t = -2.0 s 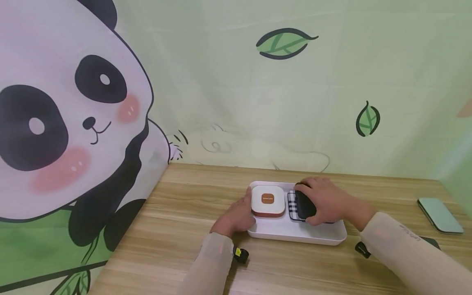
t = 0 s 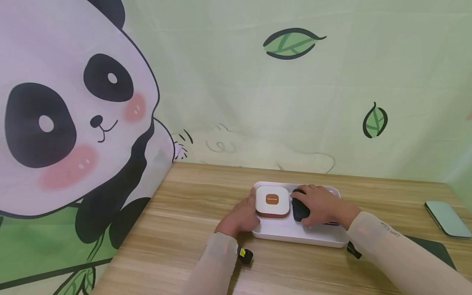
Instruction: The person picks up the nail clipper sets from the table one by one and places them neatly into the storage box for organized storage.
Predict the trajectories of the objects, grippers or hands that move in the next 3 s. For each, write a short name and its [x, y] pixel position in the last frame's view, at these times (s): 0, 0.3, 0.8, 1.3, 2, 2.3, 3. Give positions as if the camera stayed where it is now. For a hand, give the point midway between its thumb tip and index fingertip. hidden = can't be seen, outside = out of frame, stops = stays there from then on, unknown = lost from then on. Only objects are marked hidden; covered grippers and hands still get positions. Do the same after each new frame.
right hand: [288, 203] [289, 203] [288, 203] [291, 203] [306, 195] [313, 194] [347, 191]

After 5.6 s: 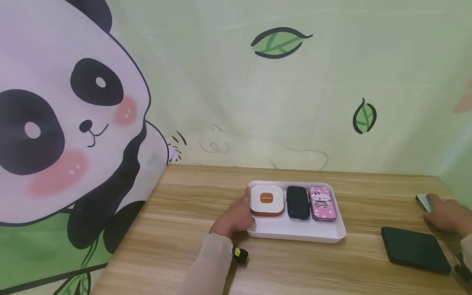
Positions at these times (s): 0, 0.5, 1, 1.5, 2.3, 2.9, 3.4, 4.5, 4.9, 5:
mint green nail clipper case: hidden [423, 203] [416, 197] [401, 188] [361, 185] [327, 188] [314, 195] [309, 197] stops

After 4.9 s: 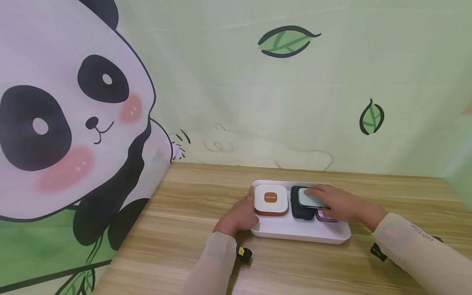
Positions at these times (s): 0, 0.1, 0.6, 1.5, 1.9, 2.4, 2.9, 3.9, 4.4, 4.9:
large dark green nail clipper case: [417, 254] [417, 254] [417, 254] [417, 254] [417, 254] [417, 254] [419, 254] [410, 248] [390, 229] [371, 211]
right hand: [304, 197] [304, 197] [309, 200] [337, 207] [352, 218] [375, 231] [390, 241] [384, 236] [368, 221] [353, 205]

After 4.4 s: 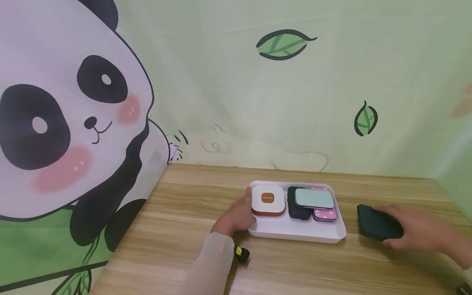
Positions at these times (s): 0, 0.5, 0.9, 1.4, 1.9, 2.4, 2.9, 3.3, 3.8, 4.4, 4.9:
large dark green nail clipper case: [383, 225] [366, 207] [343, 199] [327, 192] [303, 194] [286, 194] [275, 195] [268, 197] [266, 198] [263, 197] [263, 196]
right hand: [363, 220] [348, 204] [328, 196] [313, 190] [294, 190] [278, 191] [269, 192] [264, 194] [261, 195] stops

